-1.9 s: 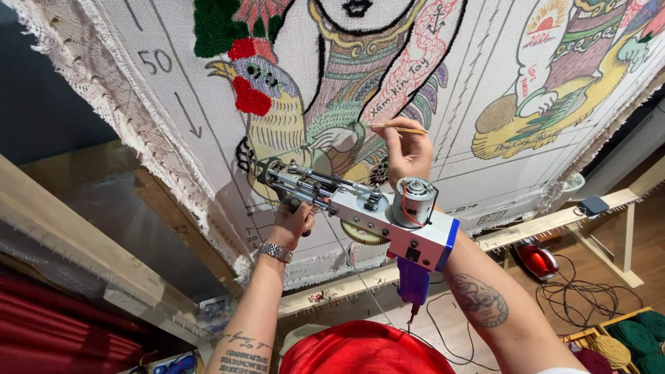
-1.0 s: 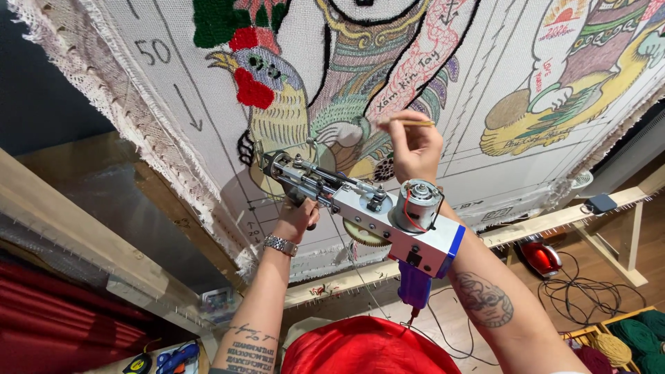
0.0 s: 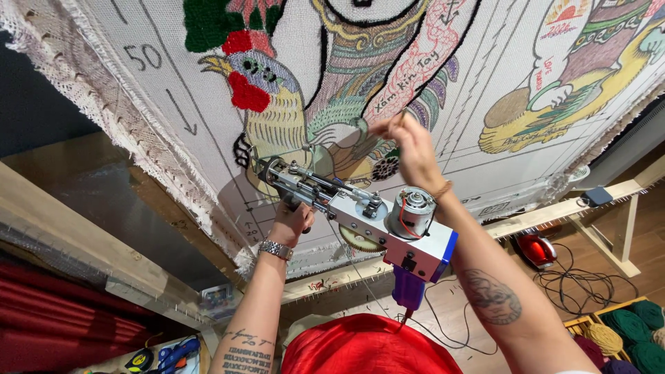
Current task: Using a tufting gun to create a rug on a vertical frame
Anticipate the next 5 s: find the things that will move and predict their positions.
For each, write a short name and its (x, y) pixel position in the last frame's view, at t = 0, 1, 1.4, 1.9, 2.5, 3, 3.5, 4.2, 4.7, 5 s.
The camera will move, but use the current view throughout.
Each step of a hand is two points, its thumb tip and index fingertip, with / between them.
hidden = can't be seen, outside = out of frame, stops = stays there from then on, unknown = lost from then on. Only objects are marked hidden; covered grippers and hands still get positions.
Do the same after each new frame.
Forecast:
silver and blue tufting gun: (374, 224) (385, 216) (397, 207) (468, 195) (471, 182) (504, 202) (510, 213) (484, 199) (471, 195) (454, 189)
gold tweezers: (393, 126) (512, 167) (521, 156) (535, 142) (541, 135) (611, 169) (621, 180) (578, 177) (558, 170) (524, 165)
left hand: (308, 205)/(302, 205) (315, 222)/(306, 222) (324, 219)/(316, 213) (384, 209)/(398, 216) (388, 193)/(391, 197) (422, 199)/(416, 197) (424, 200)/(419, 196) (410, 187)/(400, 178) (402, 184)/(394, 174) (395, 179)/(385, 173)
right hand: (393, 129)/(381, 134) (497, 177)/(491, 182) (525, 180)/(508, 165) (570, 217)/(535, 173) (523, 234)/(513, 222) (523, 252)/(527, 267) (526, 261)/(532, 276) (495, 247)/(508, 266) (479, 235)/(490, 261) (456, 223)/(472, 254)

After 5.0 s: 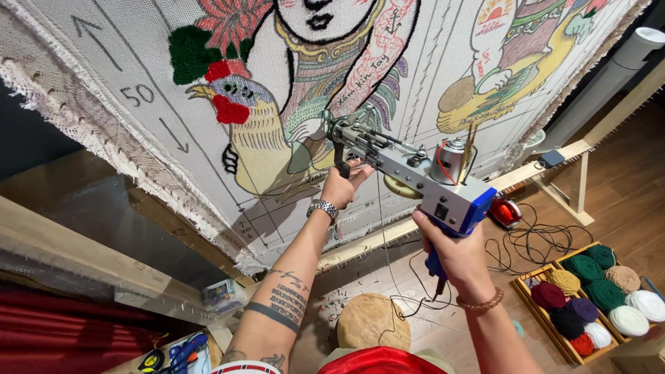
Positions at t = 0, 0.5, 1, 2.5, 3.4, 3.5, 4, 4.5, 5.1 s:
silver and blue tufting gun: (416, 179) (389, 176) (389, 169) (479, 198) (490, 188) (491, 187) (512, 181) (482, 190) (454, 189)
gold tweezers: (467, 155) (424, 166) (428, 158) (558, 193) (572, 184) (571, 183) (616, 179) (562, 178) (527, 168)
left hand: (369, 171)/(360, 165) (352, 160)/(351, 159) (347, 155)/(347, 152) (421, 185)/(419, 191) (431, 174)/(411, 166) (432, 177)/(411, 159) (444, 174)/(446, 174) (424, 193)/(421, 198) (401, 197)/(392, 203)
right hand: (410, 213)/(424, 234) (374, 207)/(385, 214) (382, 200)/(389, 222) (481, 249)/(490, 252) (494, 241)/(507, 246) (495, 241)/(508, 247) (518, 240)/(514, 230) (492, 241)/(492, 237) (463, 235)/(473, 237)

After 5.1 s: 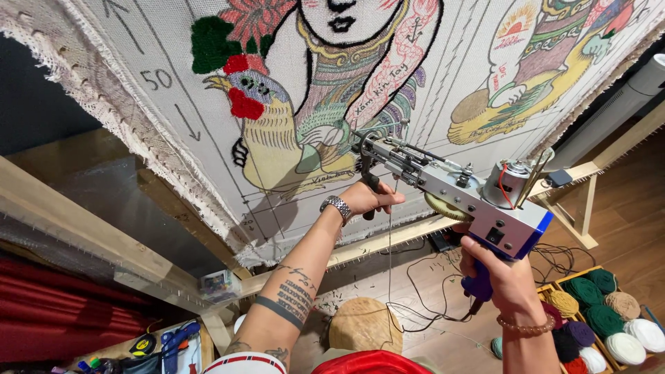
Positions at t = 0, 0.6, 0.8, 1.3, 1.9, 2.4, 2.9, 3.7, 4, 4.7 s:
silver and blue tufting gun: (458, 194) (444, 190) (441, 188) (419, 178) (402, 176) (402, 167) (405, 159) (443, 179) (469, 184) (495, 186)
gold tweezers: (533, 179) (509, 174) (505, 172) (476, 164) (444, 165) (444, 159) (457, 149) (505, 169) (542, 178) (582, 178)
left hand: (405, 198)/(395, 204) (395, 196)/(397, 188) (394, 193)/(396, 185) (386, 175)/(379, 177) (367, 161)/(363, 164) (361, 159)/(349, 157) (370, 151)/(360, 154) (398, 171)/(379, 171) (417, 173)/(392, 178) (343, 131)/(354, 135)
right hand: (464, 240)/(473, 242) (446, 233)/(456, 236) (444, 231)/(454, 232) (417, 220)/(425, 222) (394, 210)/(393, 208) (397, 205)/(398, 206) (401, 197)/(401, 203) (449, 227)/(451, 227) (476, 237)/(472, 232) (501, 237)/(494, 229)

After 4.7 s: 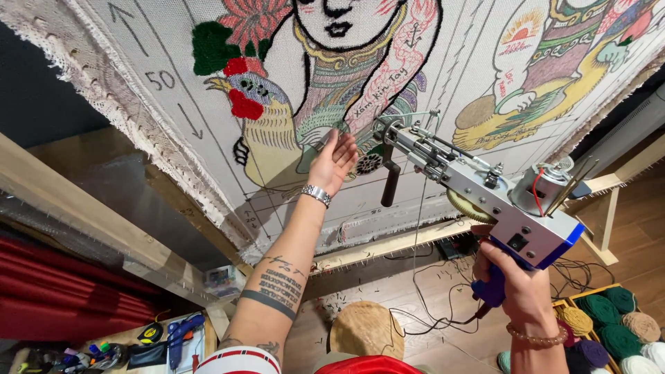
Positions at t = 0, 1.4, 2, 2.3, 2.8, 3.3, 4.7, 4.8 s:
silver and blue tufting gun: (481, 193) (479, 191) (465, 197) (454, 199) (443, 202) (438, 202) (422, 190) (415, 185)
gold tweezers: (568, 188) (563, 182) (545, 188) (529, 185) (513, 190) (504, 190) (483, 178) (475, 172)
left hand: (336, 133)/(348, 138) (351, 148)/(351, 150) (366, 172)/(371, 158) (395, 197)/(391, 177) (395, 195)/(385, 179) (391, 198)/(390, 202) (385, 187)/(384, 188) (383, 179)/(374, 182)
right hand: (484, 245)/(479, 237) (483, 242)/(480, 234) (471, 248)/(472, 241) (460, 249)/(467, 246) (445, 250)/(448, 248) (435, 249)/(437, 248) (416, 235)/(424, 236) (409, 229)/(412, 228)

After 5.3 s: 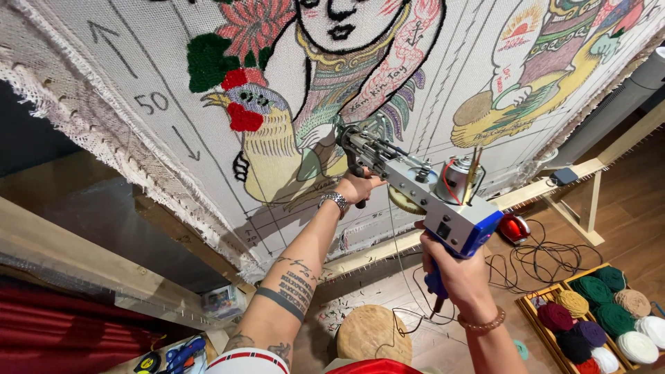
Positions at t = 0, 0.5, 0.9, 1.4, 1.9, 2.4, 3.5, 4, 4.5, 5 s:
silver and blue tufting gun: (422, 191) (415, 183) (426, 181) (487, 207) (508, 209) (531, 207) (494, 213) (484, 211) (465, 210) (459, 206)
gold tweezers: (471, 176) (458, 168) (480, 166) (568, 197) (603, 202) (648, 205) (576, 194) (565, 191) (536, 190) (528, 185)
left hand: (377, 174)/(366, 177) (365, 179)/(370, 171) (392, 178)/(370, 175) (432, 198)/(413, 195) (447, 202)/(428, 190) (459, 204)/(450, 205) (431, 217)/(429, 220) (414, 228)/(409, 230) (417, 213)/(419, 211) (411, 205)/(412, 206)
right hand: (425, 236)/(424, 237) (417, 224)/(415, 221) (433, 229)/(430, 223) (501, 265)/(503, 266) (525, 271)/(526, 267) (546, 271)/(531, 256) (515, 268)/(500, 254) (507, 265)/(486, 249) (482, 265)/(479, 260) (473, 258)/(476, 252)

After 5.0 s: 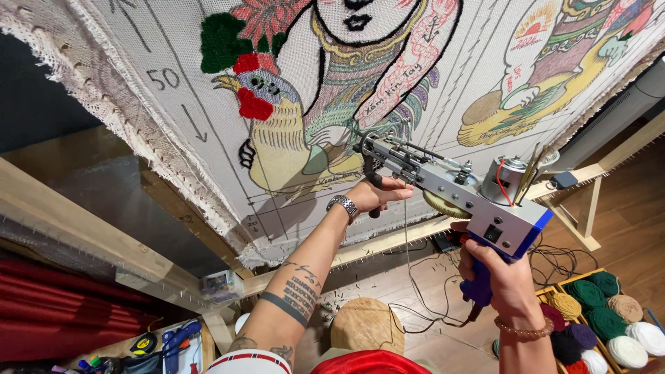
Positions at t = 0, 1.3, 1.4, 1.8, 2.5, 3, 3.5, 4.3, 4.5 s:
silver and blue tufting gun: (458, 194) (445, 188) (456, 189) (468, 195) (447, 183) (419, 177) (419, 168) (421, 160) (424, 158)
gold tweezers: (527, 175) (511, 174) (526, 174) (542, 181) (514, 166) (464, 164) (464, 155) (467, 149) (472, 147)
left hand: (411, 192)/(412, 194) (403, 180)/(402, 183) (408, 184)/(405, 184) (413, 193)/(413, 189) (405, 180)/(401, 179) (379, 165)/(368, 163) (382, 160)/(382, 167) (386, 153)/(375, 159) (389, 150)/(376, 155)
right hand: (468, 243)/(472, 237) (455, 238)/(455, 233) (467, 239)/(466, 233) (482, 245)/(486, 245) (459, 230)/(460, 231) (428, 221)/(427, 215) (426, 209)/(421, 205) (430, 200)/(423, 198) (433, 201)/(427, 199)

